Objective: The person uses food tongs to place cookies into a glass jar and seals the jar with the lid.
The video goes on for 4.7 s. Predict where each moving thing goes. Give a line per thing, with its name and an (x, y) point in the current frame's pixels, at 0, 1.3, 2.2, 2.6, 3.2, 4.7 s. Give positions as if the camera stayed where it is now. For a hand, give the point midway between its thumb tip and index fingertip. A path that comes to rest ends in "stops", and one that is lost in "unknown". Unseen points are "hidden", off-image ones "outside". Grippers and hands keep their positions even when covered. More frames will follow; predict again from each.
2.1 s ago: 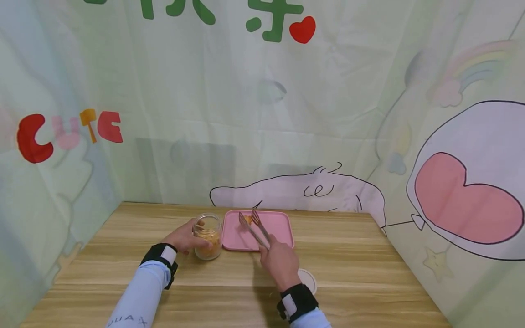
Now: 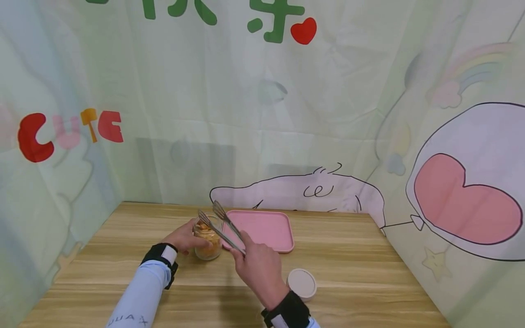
metal food tongs: (227, 232) (245, 224) (276, 229) (279, 234) stops
white round jar lid: (302, 283) (302, 283) hidden hidden hidden (298, 264)
right hand: (243, 240) (259, 232) (289, 235) (291, 236) (289, 236) (301, 268)

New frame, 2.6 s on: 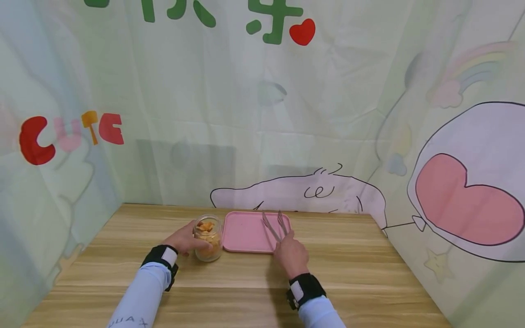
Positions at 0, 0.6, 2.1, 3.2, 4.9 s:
glass cookie jar: (208, 239) (208, 239) (212, 243) (236, 251) hidden
white round jar lid: hidden hidden (298, 266) (238, 230) (235, 234)
left hand: (213, 234) (214, 234) (216, 237) (246, 246) unknown
right hand: (292, 237) (289, 238) (301, 270) (240, 230) (239, 237)

